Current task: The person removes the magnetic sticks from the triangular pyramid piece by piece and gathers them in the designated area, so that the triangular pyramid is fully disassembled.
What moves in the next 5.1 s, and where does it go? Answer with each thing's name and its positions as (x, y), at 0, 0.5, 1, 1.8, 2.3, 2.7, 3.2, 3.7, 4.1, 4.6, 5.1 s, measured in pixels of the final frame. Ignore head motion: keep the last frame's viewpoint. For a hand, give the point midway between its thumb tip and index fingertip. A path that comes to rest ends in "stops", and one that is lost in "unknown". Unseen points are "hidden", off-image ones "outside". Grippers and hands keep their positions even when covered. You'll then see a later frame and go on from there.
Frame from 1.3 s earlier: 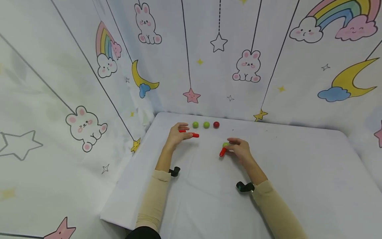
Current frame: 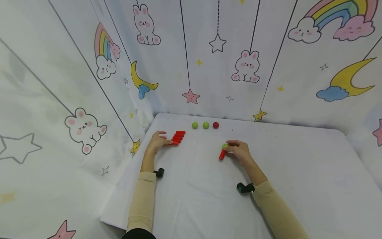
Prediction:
red magnetic stick: (222, 155) (222, 155) (221, 153) (221, 150) (222, 148) (223, 147) (221, 146) (220, 146) (219, 146) (207, 142) (190, 139)
green magnetic ball: (224, 147) (225, 147) (225, 147) (226, 145) (227, 145) (227, 145) (227, 145) (227, 145) (226, 145) (233, 144) (231, 144)
right hand: (228, 146) (227, 146) (227, 146) (228, 142) (229, 141) (229, 141) (230, 140) (231, 140) (230, 140) (237, 139) (235, 140)

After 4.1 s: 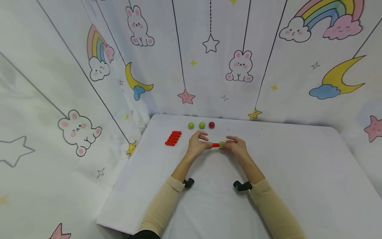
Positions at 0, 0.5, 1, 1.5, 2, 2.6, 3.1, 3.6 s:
red magnetic stick: (215, 145) (203, 141) (186, 139) (169, 146) stops
green magnetic ball: (222, 145) (229, 143) (227, 143) (227, 142) (226, 135) (224, 131) (223, 127) (221, 125)
left hand: (211, 139) (199, 135) (181, 133) (165, 140) (164, 144) (165, 144) (165, 141) (166, 136)
right hand: (226, 139) (233, 139) (231, 139) (230, 137) (229, 131) (227, 127) (226, 124) (224, 122)

